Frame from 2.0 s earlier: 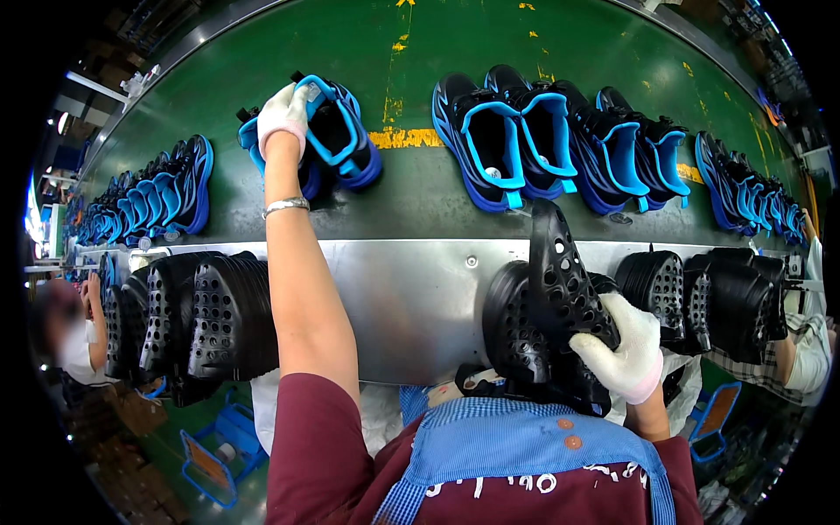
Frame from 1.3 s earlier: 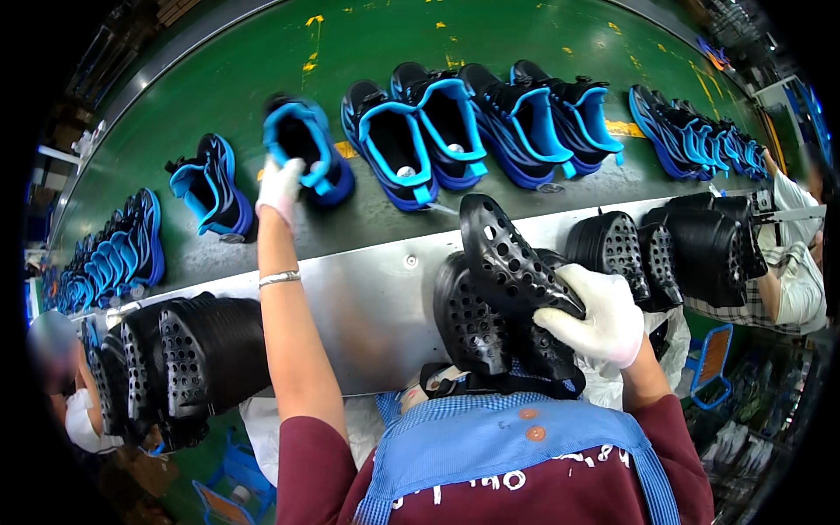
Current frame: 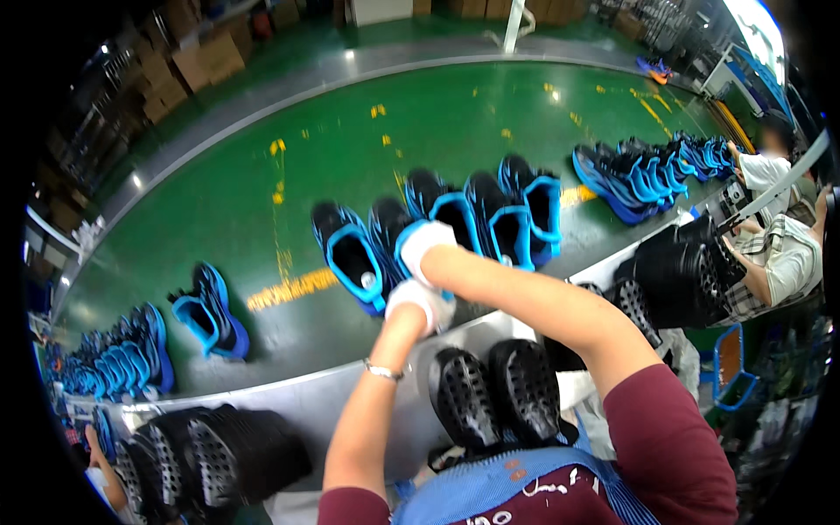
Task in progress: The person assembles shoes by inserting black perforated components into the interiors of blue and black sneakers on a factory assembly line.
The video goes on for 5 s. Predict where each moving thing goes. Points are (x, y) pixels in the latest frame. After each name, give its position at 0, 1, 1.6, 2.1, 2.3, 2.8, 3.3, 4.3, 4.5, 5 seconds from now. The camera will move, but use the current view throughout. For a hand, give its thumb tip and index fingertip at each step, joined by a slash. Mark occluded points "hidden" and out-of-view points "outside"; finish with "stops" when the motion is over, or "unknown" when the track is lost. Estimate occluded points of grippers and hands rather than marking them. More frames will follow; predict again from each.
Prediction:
black perforated shoe insert: hidden hidden hidden hidden hidden (491, 293) (577, 305) (645, 315) (715, 275) (722, 270)
blue and black sneaker: (350, 256) (350, 256) (314, 245) (306, 258) (291, 262) (315, 266) (300, 271) (281, 267) stops
blue and black sneaker: (396, 239) (388, 241) (382, 263) (376, 284) stops
left hand: (451, 303)/(436, 293) (441, 306)/(424, 301) (341, 302)/(324, 283) (328, 312)/(322, 300) (329, 312)/(321, 300) (344, 297)/(335, 296) (321, 301)/(314, 302) (304, 295)/(298, 294) stops
right hand: (414, 262)/(410, 253) (412, 259)/(409, 257) (329, 279)/(326, 274) (304, 286)/(293, 267) (306, 289)/(297, 280) (539, 311)/(539, 329) (605, 333)/(590, 344) (683, 334)/(678, 308) (732, 308)/(737, 283) (743, 300)/(744, 277)

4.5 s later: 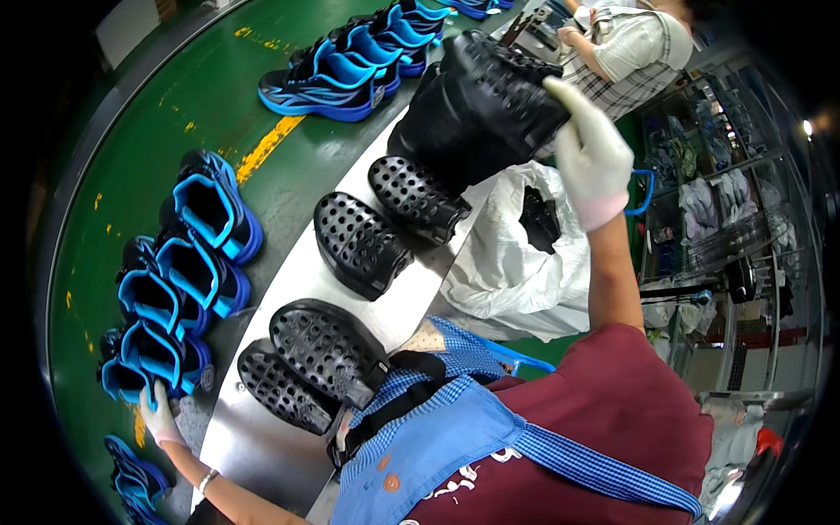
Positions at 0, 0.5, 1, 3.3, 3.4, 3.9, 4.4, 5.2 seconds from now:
black perforated shoe insert: (505, 89) (526, 79) (436, 184) hidden hidden hidden hidden hidden
black perforated shoe insert: hidden hidden hidden hidden hidden hidden (120, 353) (142, 352)
blue and black sneaker: (126, 375) (127, 374) (125, 375) (128, 344) stops
blue and black sneaker: (135, 470) (135, 470) (135, 470) (123, 367) (125, 368) (130, 360) (134, 367) (136, 369)
left hand: (157, 381)/(155, 381) (155, 382)/(156, 382) (155, 382)/(154, 382) (148, 355)/(129, 352) (153, 359)/(134, 358) (177, 367)/(159, 372) (174, 372)/(157, 376) (176, 382)/(152, 385)
right hand: (566, 121)/(550, 84) (584, 104)/(567, 74) (506, 192)/(470, 167) (159, 370)/(148, 356) (154, 371)/(143, 358) (143, 359)/(141, 354) (140, 349)/(150, 345) (160, 349)/(180, 362)

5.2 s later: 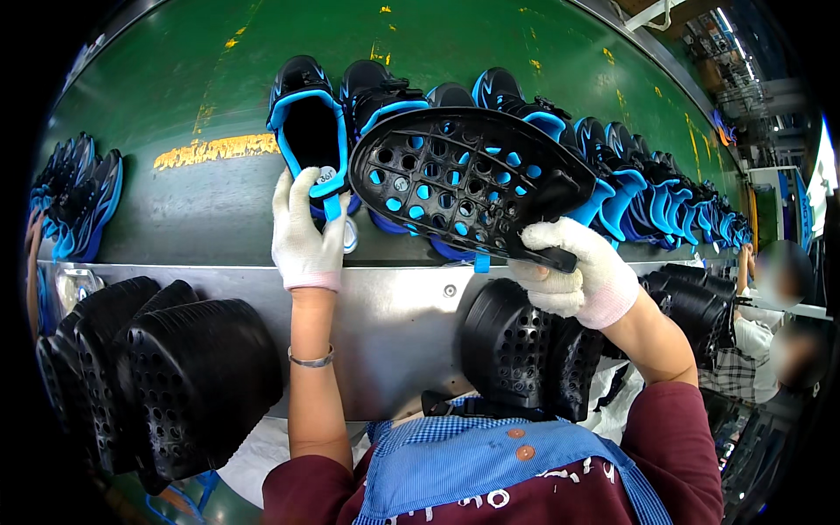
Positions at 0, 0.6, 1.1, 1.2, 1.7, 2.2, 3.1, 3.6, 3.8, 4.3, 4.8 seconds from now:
black perforated shoe insert: (466, 181) (406, 235) (330, 242) (329, 205) hidden hidden hidden hidden hidden hidden hidden
black perforated shoe insert: hidden hidden hidden hidden hidden hidden (589, 348) (589, 348) (589, 348) (596, 344) (567, 377)
blue and black sneaker: (378, 105) (378, 105) (378, 105) (378, 105) (378, 105) (378, 105) (391, 143) (416, 154) (411, 149) (396, 133) (396, 133)
blue and black sneaker: (310, 131) (295, 120) (295, 120) (295, 120) (299, 111) (300, 112) (269, 132) stops
left hand: (341, 200)/(314, 169) (285, 225)/(296, 172) (284, 203)/(301, 187) (296, 191)/(299, 176) (361, 185)/(340, 180) (359, 187)/(338, 187) (421, 206)/(397, 190) (425, 202)/(411, 181) (420, 204)/(399, 168) (425, 249)/(406, 205) (591, 392)/(577, 312)
right hand: (530, 232)/(535, 269) (506, 241)/(463, 190) (373, 280)/(400, 249) (367, 240)/(406, 217) (299, 127)/(315, 120) (300, 128)/(303, 116) (479, 242)/(478, 217) (604, 312)/(606, 283) (605, 401)/(627, 357) (593, 397)/(615, 361) (610, 426)/(627, 398)

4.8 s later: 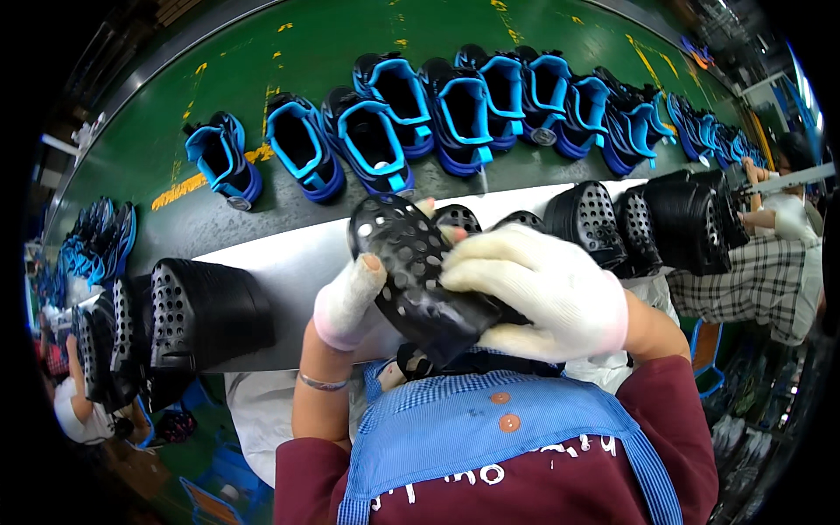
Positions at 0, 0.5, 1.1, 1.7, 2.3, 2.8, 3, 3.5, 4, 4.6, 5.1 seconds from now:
black perforated shoe insert: (417, 276) (332, 217) (293, 165) (297, 140) hidden hidden hidden hidden hidden hidden hidden
black perforated shoe insert: hidden hidden hidden (546, 262) (546, 262) (546, 262) (546, 262) (546, 262) (546, 269) (554, 260) (514, 175)
blue and black sneaker: (303, 147) (303, 147) (303, 147) (288, 131) (288, 133) (278, 134) (289, 136) (276, 143) (241, 154) stops
blue and black sneaker: (367, 142) (367, 142) (367, 142) (367, 142) (367, 142) (367, 142) (367, 142) (367, 142) (333, 153) (283, 120) (283, 120)
blue and black sneaker: (396, 102) (396, 102) (396, 102) (396, 102) (396, 102) (396, 102) (396, 102) (396, 102) (396, 102) (348, 112) (359, 130)
left hand: (369, 256)/(418, 209) (317, 206)/(296, 180) (250, 149)/(258, 141) (317, 180)/(308, 162) (322, 174)/(323, 169) (328, 165)/(317, 166) (324, 175)/(308, 179) (303, 177)/(280, 182) (362, 185)/(346, 166) (367, 151)/(350, 135) (383, 155)/(380, 131)
right hand: (488, 335)/(458, 275) (363, 254)/(374, 199) (303, 203)/(323, 173) (294, 144)/(337, 131) (279, 146)/(295, 137) (276, 146)/(286, 140) (336, 143)/(349, 139) (550, 310)/(556, 259) (560, 330)/(572, 281) (572, 318)/(583, 270) (551, 262)/(563, 197)

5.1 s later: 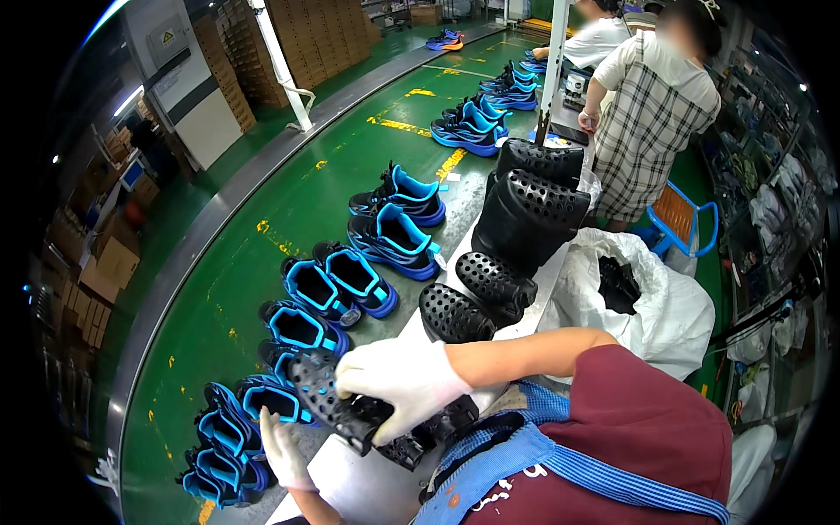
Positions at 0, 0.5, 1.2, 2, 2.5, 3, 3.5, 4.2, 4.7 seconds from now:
black perforated shoe insert: (328, 398) (292, 452) (289, 438) (296, 404) hidden hidden hidden hidden hidden
black perforated shoe insert: (400, 446) (400, 446) (400, 446) (400, 446) (400, 446) (400, 446) (400, 446) (400, 446) (398, 408)
blue and black sneaker: (273, 400) (273, 400) (273, 400) (273, 400) (263, 404) (256, 406) (257, 419) stops
blue and black sneaker: (280, 360) (280, 360) (280, 360) (280, 360) (280, 360) (280, 360) (297, 381) (302, 352) (299, 351)
blue and black sneaker: (304, 328) (304, 328) (304, 328) (304, 328) (304, 328) (304, 328) (294, 338) (320, 319) (328, 323)
left hand: (279, 429)/(272, 408) (265, 459)/(271, 423) (277, 446)/(272, 429) (309, 432)/(289, 423) (320, 412)/(314, 409) (307, 411)/(305, 418) (341, 412)/(313, 398) (333, 373)/(316, 360) (340, 404)/(325, 392)
right hand: (382, 436)/(351, 395) (335, 462)/(326, 435) (323, 442)/(310, 417) (291, 409)/(306, 382) (269, 415)/(272, 409) (254, 420)/(261, 406) (326, 369)/(320, 357) (365, 355)/(353, 338) (446, 432)/(416, 413)

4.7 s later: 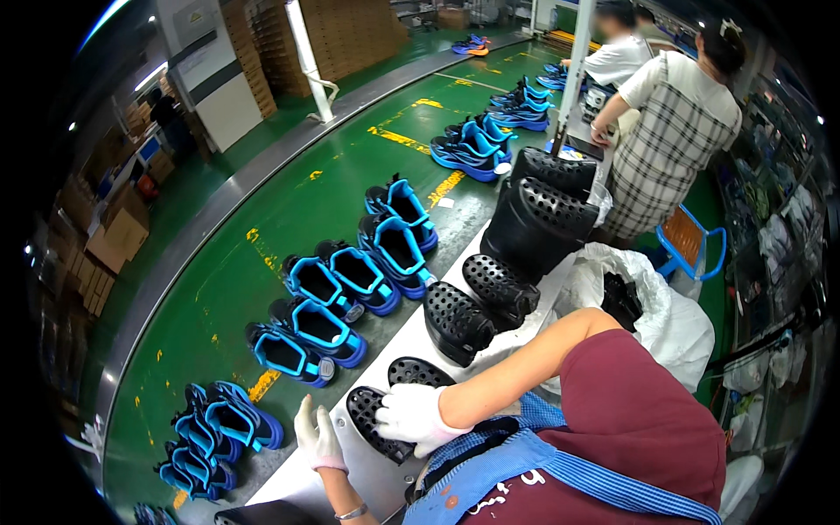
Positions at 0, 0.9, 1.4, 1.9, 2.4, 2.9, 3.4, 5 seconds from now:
black perforated shoe insert: (377, 421) (364, 420) (310, 424) (301, 411) (313, 361) (282, 354) hidden hidden
blue and black sneaker: (290, 356) (290, 356) (290, 356) (290, 356) (290, 356) (274, 350) (274, 351) (269, 372)
left hand: (320, 411)/(306, 397) (316, 405)/(318, 392) (270, 417)/(276, 385) (257, 406)/(271, 389) (319, 385)/(295, 372) (319, 369)/(310, 364) (331, 368)/(321, 371) (348, 365)/(319, 350)
right hand: (422, 451)/(394, 429) (395, 439)/(381, 419) (349, 430)/(342, 404) (332, 415)/(337, 392) (318, 357)/(336, 334) (279, 353)/(286, 341) (283, 360)/(283, 357) (473, 355)/(458, 329)

